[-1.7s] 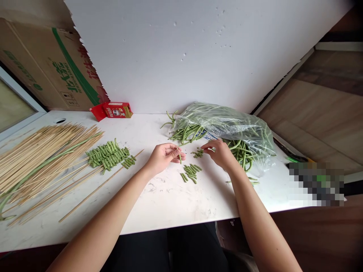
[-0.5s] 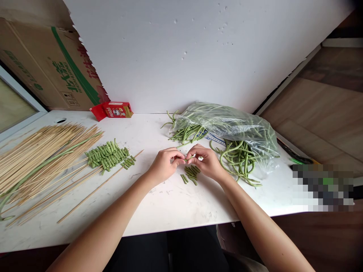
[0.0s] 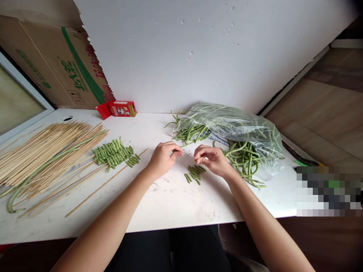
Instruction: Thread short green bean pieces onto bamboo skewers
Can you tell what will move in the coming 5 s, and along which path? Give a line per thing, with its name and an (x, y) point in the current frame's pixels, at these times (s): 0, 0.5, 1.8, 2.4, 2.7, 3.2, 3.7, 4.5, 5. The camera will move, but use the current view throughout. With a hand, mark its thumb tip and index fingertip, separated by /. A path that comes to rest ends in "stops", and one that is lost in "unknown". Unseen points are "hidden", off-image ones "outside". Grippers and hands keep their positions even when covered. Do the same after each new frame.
bamboo skewer with green bean pieces: (113, 177) (113, 177) (116, 173) (113, 175) (111, 177) (140, 164) (157, 172) (160, 177) (161, 178)
short green bean piece: (181, 153) (179, 164) (177, 170) (176, 168) (175, 168) (199, 164) (203, 162) (200, 163) (199, 165)
left hand: (181, 153)/(184, 155) (182, 167)/(183, 168) (110, 179)/(109, 177) (105, 183)/(108, 182) (103, 183)/(106, 184) (128, 170)/(131, 170) (141, 183)/(141, 181) (145, 184)/(146, 183) (145, 185)/(146, 183)
right hand: (193, 160)/(194, 160) (197, 162)/(199, 161) (196, 155)/(202, 162) (176, 165)/(178, 169) (178, 168)/(179, 172) (198, 162)/(198, 160) (205, 161)/(200, 164) (204, 162)/(197, 165) (201, 162)/(196, 165)

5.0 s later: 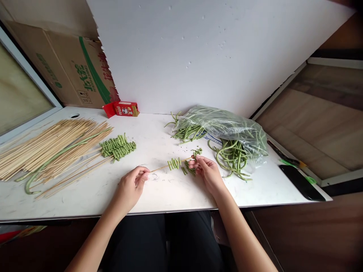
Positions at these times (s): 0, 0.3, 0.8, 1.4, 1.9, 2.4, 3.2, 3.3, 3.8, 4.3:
short green bean piece: (195, 158) (196, 158) (195, 158) (194, 159) (193, 159) (193, 160) (185, 164) (187, 164) (190, 157) (194, 156)
right hand: (197, 155)/(192, 159) (197, 155)/(193, 161) (197, 155)/(193, 159) (196, 157)/(192, 160) (194, 157)/(191, 162) (194, 158)/(191, 162) (188, 162)/(185, 170) (190, 159)/(186, 171) (190, 160)/(189, 157) (196, 156)/(193, 156)

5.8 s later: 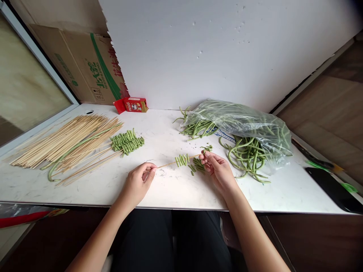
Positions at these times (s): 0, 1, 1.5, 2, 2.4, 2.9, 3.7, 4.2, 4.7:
right hand: (206, 153)/(202, 154) (204, 153)/(201, 156) (206, 153)/(204, 157) (204, 153)/(207, 162) (203, 154)/(205, 160) (203, 155)/(204, 162) (203, 155)/(204, 163) (203, 155)/(203, 161) (203, 156)/(205, 165)

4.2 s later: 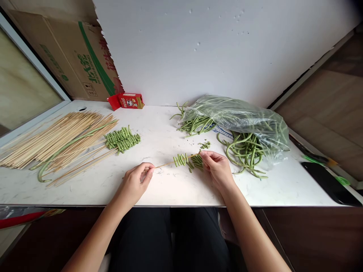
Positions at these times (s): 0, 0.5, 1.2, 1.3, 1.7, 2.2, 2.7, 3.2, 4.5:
short green bean piece: (200, 153) (200, 154) (197, 155) (198, 155) (191, 159) (185, 149) (187, 150) (190, 155) (189, 155)
short green bean piece: (190, 168) (190, 168) (190, 168) (190, 168) (190, 168) (188, 171) (193, 159) (205, 151) (204, 151)
right hand: (201, 152)/(201, 158) (201, 153)/(202, 161) (199, 154)/(200, 160) (198, 155)/(199, 161) (193, 157)/(194, 163) (190, 171)/(194, 174) (194, 161)/(195, 161) (206, 152)/(206, 149) (205, 153)/(203, 151)

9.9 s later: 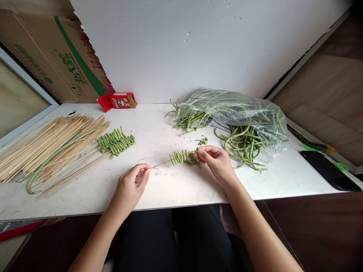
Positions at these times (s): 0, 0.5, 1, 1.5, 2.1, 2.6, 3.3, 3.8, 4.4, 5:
short green bean piece: (186, 154) (186, 155) (185, 152) (188, 156) (187, 155) (186, 157) (186, 159) (186, 156) (180, 149) (182, 149)
short green bean piece: (197, 151) (197, 151) (198, 149) (201, 153) (200, 151) (199, 153) (190, 157) (189, 155) (184, 146) (185, 148)
short green bean piece: hidden hidden hidden hidden hidden hidden hidden hidden (199, 161) (202, 153)
right hand: (199, 150)/(197, 152) (198, 151)/(197, 152) (199, 151)/(197, 149) (202, 149)/(199, 147) (200, 153)/(201, 147) (198, 155)/(198, 150) (190, 160)/(191, 155) (191, 161)/(190, 150) (200, 166)/(199, 163) (202, 157)/(201, 158)

